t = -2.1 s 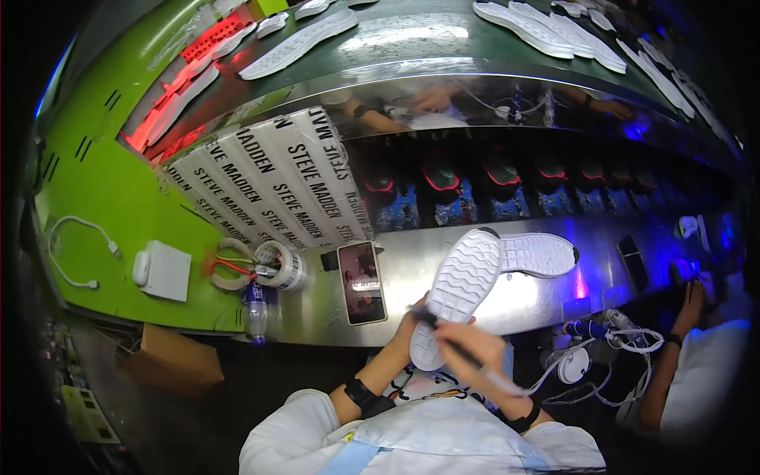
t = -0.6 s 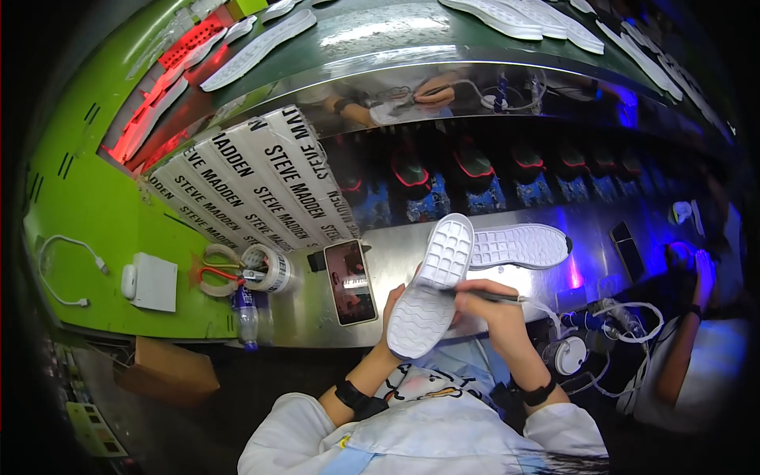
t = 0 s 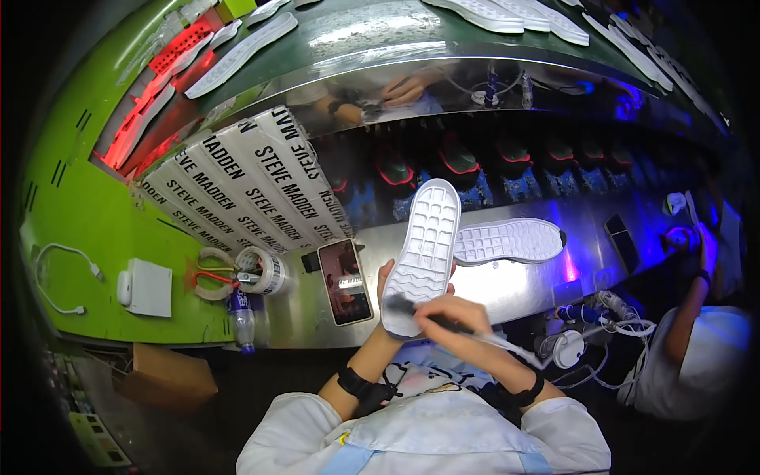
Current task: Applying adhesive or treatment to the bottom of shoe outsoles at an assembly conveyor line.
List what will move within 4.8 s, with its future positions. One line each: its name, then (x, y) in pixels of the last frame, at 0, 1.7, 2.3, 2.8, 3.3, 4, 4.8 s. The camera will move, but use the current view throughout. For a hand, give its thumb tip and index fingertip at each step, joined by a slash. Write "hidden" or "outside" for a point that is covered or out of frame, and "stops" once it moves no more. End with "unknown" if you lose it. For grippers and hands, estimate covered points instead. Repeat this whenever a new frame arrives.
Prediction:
black glue brush with feed tube: (446, 323) (549, 294) (536, 295) (498, 327) (443, 357) (508, 343) (463, 341)
white shoe outsole: (422, 258) (269, 31) (244, 53) stops
white shoe outsole: (477, 13) (477, 13) (427, 14) (434, 296) (430, 261) (450, 318) (440, 267)
left hand: (390, 261)/(432, 246) (322, 79)/(368, 67) (411, 16)/(398, 13) (395, 301)/(429, 287) (399, 268)/(438, 263) (460, 300)/(472, 324) (422, 260)/(463, 252)
right hand: (426, 322)/(422, 317) (591, 302)/(561, 305) (536, 303)/(537, 288) (478, 339)/(478, 323) (430, 360)/(424, 348) (499, 354)/(489, 345) (450, 333)/(444, 323)

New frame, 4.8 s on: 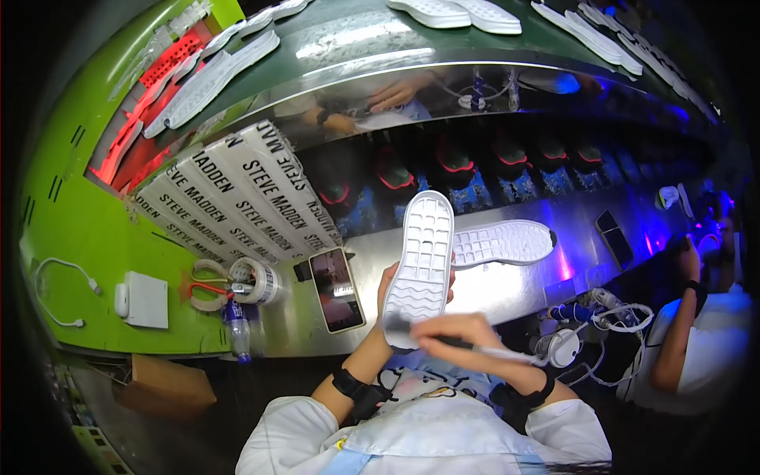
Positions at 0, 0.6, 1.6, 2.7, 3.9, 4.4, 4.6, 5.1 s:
black glue brush with feed tube: (445, 338) (469, 335) (545, 305) (521, 280) (452, 351) (475, 375) (492, 332) (457, 333)
white shoe outsole: (420, 268) (461, 290) (311, 92) (208, 80) stops
white shoe outsole: (430, 11) (430, 11) (430, 11) (193, 148) (440, 276) (429, 345) (452, 306) (424, 284)
left hand: (403, 263)/(444, 253) (445, 274)/(474, 289) (336, 102)/(383, 89) (165, 175)/(162, 151) (412, 277)/(448, 277) (454, 332)/(460, 341) (418, 286)/(453, 295) (405, 281)/(438, 265)
right hand: (432, 332)/(426, 322) (450, 339)/(444, 346) (589, 308)/(552, 313) (527, 295)/(529, 276) (437, 362)/(428, 352) (474, 383)/(461, 380) (484, 342)/(479, 329) (439, 333)/(437, 322)

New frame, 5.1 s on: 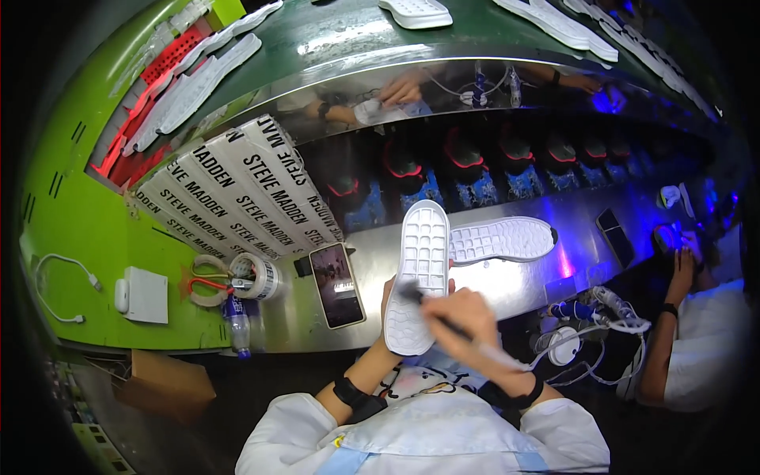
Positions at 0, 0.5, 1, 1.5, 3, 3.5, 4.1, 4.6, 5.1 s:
black glue brush with feed tube: (449, 323) (450, 338) (464, 353) (496, 341) (536, 281) (485, 306) (442, 352) (469, 356) (485, 288)
white shoe outsole: (417, 277) (426, 256) (465, 297) (451, 310) (211, 74) stops
white shoe outsole: (416, 11) (416, 11) (416, 11) (416, 11) (376, 17) (447, 296) (434, 267) (442, 332) (427, 283)
left hand: (399, 274)/(431, 258) (397, 249)/(445, 248) (449, 284)/(466, 290) (451, 288)/(461, 296) (356, 24)/(342, 19) (416, 289)/(449, 288) (403, 260)/(440, 259) (458, 316)/(467, 326) (398, 285)/(446, 278)
right hand: (431, 323)/(429, 312) (431, 333)/(422, 341) (447, 358)/(441, 350) (477, 347)/(473, 346) (543, 297)/(546, 279) (465, 323)/(464, 312) (435, 356)/(426, 346) (459, 364)/(445, 359) (466, 306)/(464, 292)

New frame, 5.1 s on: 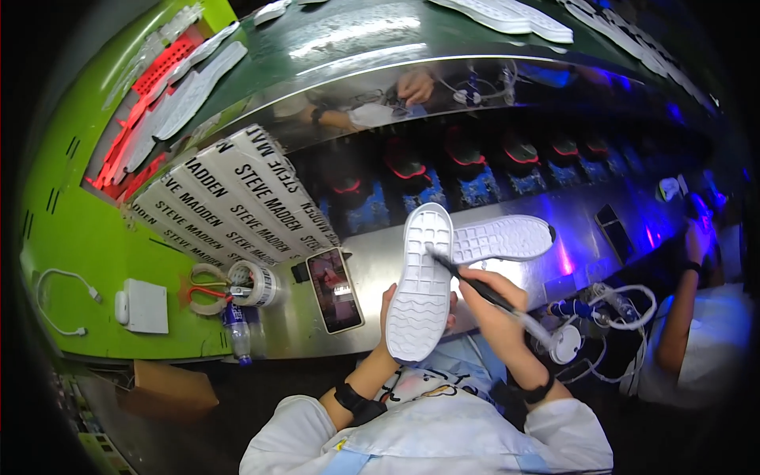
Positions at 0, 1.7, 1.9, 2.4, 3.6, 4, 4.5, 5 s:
black glue brush with feed tube: (477, 286) (497, 334) (499, 321) (537, 293) (473, 331) (446, 326) (446, 351) (487, 360)
white shoe outsole: (420, 283) (458, 302) (448, 299) (296, 81) (221, 73) stops
white shoe outsole: (487, 13) (487, 13) (487, 13) (487, 13) (424, 296) (430, 292) (432, 268) (429, 335)
left hand: (393, 286)/(440, 277) (448, 291)/(460, 286) (453, 275)/(463, 287) (325, 126)/(362, 105) (384, 284)/(433, 282) (394, 284)/(432, 279) (401, 262)/(441, 268) (447, 311)/(457, 324)
right hand: (458, 304)/(456, 291) (481, 331)/(475, 334) (498, 316)/(492, 323) (580, 289)/(549, 296) (471, 327)/(466, 311) (432, 329)/(427, 317) (437, 354)/(425, 344) (478, 367)/(465, 361)

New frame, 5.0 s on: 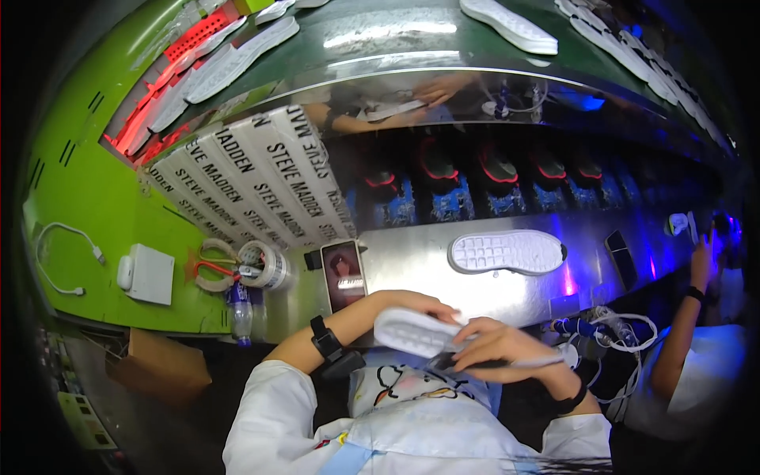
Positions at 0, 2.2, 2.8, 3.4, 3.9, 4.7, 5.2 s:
black glue brush with feed tube: (481, 362) (491, 350) (537, 336) (547, 297) (561, 299) (450, 348) (459, 358)
white shoe outsole: (425, 334) (454, 314) (396, 168) (219, 56) stops
white shoe outsole: (509, 25) (509, 25) (509, 25) (467, 19) (378, 91) (426, 275) (468, 320)
left hand: (445, 311)/(453, 325) (466, 289)/(468, 302) (399, 141)/(425, 128) (505, 28)/(486, 26) (331, 101)/(345, 82) (398, 278)/(434, 272) (453, 299)/(468, 310)
right hand: (471, 368)/(459, 361) (475, 355)/(473, 348) (575, 346)/(545, 348) (545, 314)/(553, 297) (563, 315)/(567, 298) (431, 347)/(426, 336) (442, 372)/(433, 363)

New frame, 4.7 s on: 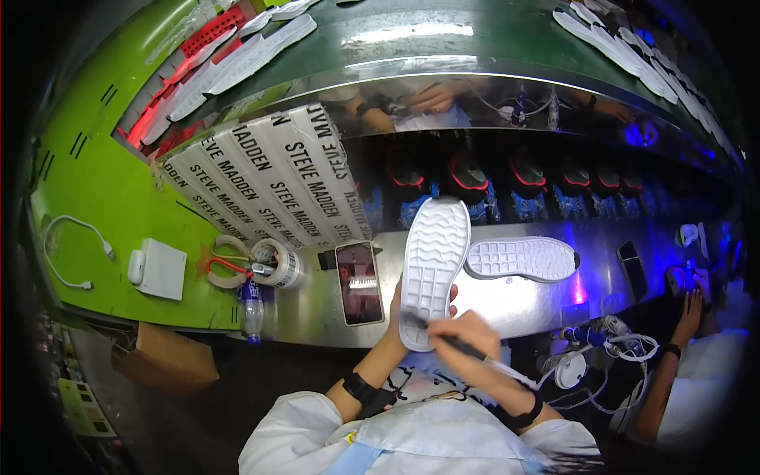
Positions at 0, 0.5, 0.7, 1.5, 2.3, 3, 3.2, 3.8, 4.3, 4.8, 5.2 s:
black glue brush with feed tube: (457, 343) (465, 353) (474, 365) (471, 331) (475, 343) (488, 359) (516, 354) (572, 325) (567, 315) (563, 309) (548, 298)
white shoe outsole: (433, 273) (473, 317) (462, 340) (443, 283) (477, 272) (488, 317) (471, 319) (341, 71) (264, 36) stops
left hand: (406, 276)/(441, 270) (459, 297)/(473, 308) (468, 320)/(472, 333) (422, 276)/(462, 266) (440, 261)/(484, 275) (489, 299)/(496, 301) (483, 301)/(482, 313) (381, 97)/(440, 95) unknown
right hand: (438, 342)/(434, 331) (448, 366)/(440, 357) (458, 375)/(448, 369) (451, 340)/(448, 328) (464, 342)/(455, 344) (474, 361)/(468, 356) (488, 356)/(483, 356) (608, 352)/(578, 336) (603, 324)/(580, 318) (592, 320)/(570, 311) (564, 303)/(548, 290)

